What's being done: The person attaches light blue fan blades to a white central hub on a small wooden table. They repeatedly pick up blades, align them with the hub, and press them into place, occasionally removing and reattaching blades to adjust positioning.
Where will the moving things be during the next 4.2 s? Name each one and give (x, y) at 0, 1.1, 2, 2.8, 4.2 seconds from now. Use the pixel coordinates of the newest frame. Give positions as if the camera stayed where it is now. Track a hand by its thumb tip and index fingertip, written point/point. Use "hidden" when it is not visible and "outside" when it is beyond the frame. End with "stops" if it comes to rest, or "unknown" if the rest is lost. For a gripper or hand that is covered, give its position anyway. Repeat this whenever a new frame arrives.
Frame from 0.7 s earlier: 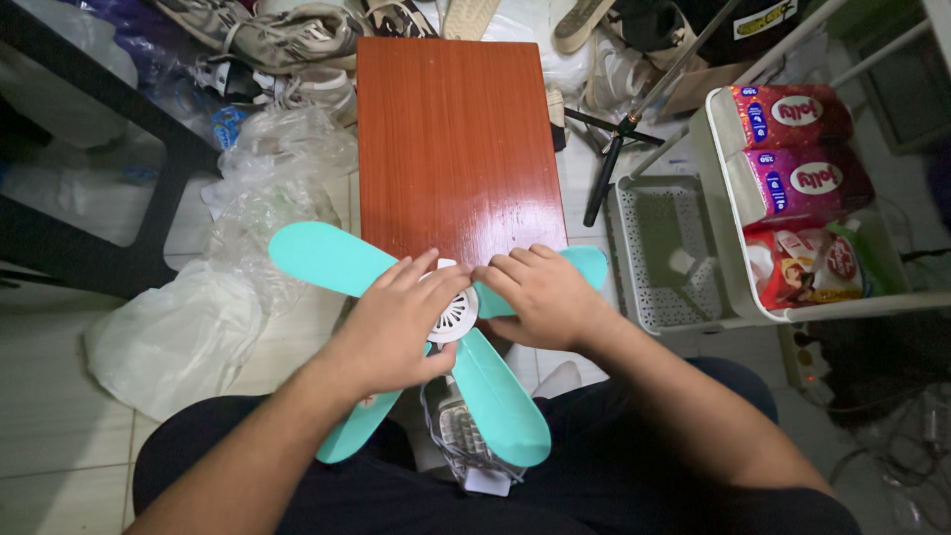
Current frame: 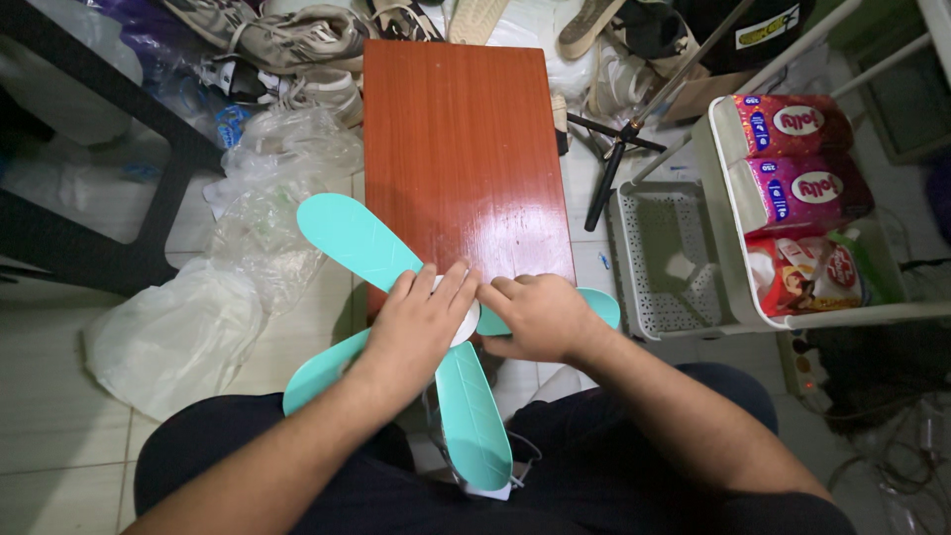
light blue fan blade: (551, 312) (552, 318) (537, 202) stops
left hand: (448, 320)/(470, 269) (445, 324)/(473, 278) (445, 319)/(466, 277) (440, 322)/(467, 265) (466, 372)/(466, 281)
right hand: (488, 344)/(485, 291) (487, 345)/(486, 295) (510, 197)/(504, 185) (501, 197)/(498, 178) (468, 351)/(483, 304)

